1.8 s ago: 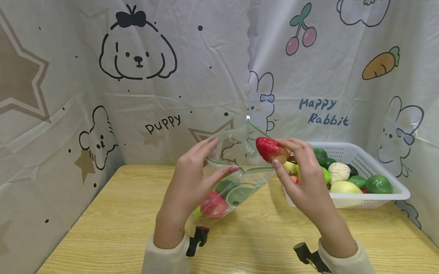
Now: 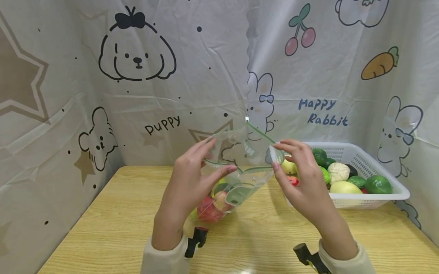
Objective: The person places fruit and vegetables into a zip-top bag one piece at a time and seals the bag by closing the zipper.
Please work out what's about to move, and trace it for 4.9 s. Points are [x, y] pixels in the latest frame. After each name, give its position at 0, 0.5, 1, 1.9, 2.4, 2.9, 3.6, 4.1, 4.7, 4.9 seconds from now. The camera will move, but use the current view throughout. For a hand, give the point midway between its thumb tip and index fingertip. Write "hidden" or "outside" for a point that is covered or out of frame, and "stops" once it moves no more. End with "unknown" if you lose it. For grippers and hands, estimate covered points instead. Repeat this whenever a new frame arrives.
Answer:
right hand: [268, 155] [283, 150] [293, 148] [278, 178] [278, 177] [276, 177] [283, 176] [280, 180] [282, 180] [284, 178]

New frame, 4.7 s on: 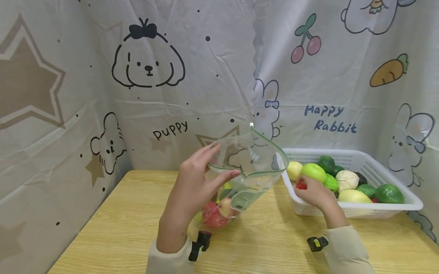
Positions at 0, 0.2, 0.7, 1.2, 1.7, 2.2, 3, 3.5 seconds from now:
red apple: [302, 186] [302, 185] [303, 182] [309, 162] [314, 146] [296, 148] [288, 150] [240, 192]
right hand: [289, 186] [291, 184] [292, 182] [298, 162] [304, 149] [288, 152] [281, 153] [273, 159]

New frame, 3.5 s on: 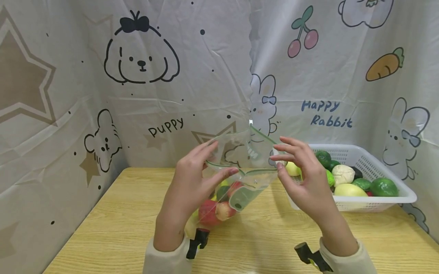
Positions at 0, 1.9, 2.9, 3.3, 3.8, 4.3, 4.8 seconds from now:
large glossy green lime: [383, 188] [380, 186] [348, 178] [340, 158] [304, 149] [273, 152] [264, 153]
right hand: [269, 156] [365, 180] [337, 173] [329, 152] [299, 151] [269, 157] [263, 157]

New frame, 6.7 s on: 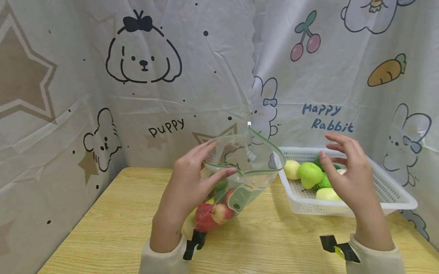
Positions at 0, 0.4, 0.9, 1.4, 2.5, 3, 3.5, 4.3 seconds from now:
light green pear: [310, 174] [310, 174] [309, 176] [310, 181] [318, 175] [321, 157] [315, 145] [273, 158]
right hand: [314, 145] [306, 156] [303, 175] [302, 182] [305, 167] [305, 149] [306, 144] [268, 158]

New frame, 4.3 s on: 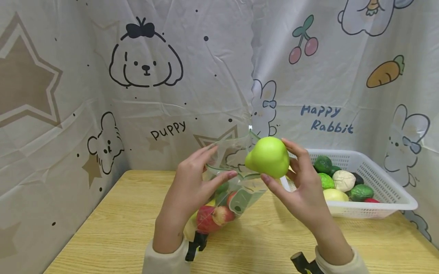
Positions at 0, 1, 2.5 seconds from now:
clear zip-top bag: [233, 182] [232, 183] [236, 164]
red strawberry: [222, 215] [221, 216] [248, 201]
large glossy green lime: [223, 191] hidden [229, 173]
light green pear: [268, 158] [228, 186] [218, 190]
left hand: [223, 159] [222, 158] [200, 148]
right hand: [266, 159] [256, 162] [244, 117]

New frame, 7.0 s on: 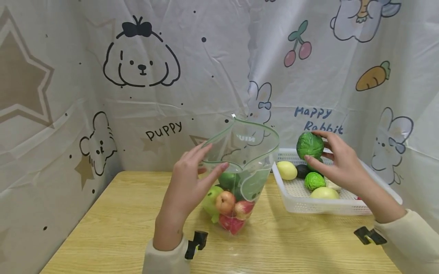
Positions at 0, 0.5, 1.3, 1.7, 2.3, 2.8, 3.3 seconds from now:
dark green cabbage: [310, 146] [280, 126] [257, 144] [256, 146] [244, 187] stops
right hand: [300, 145] [271, 128] [249, 144] [248, 147] [248, 148] [256, 145] [288, 135]

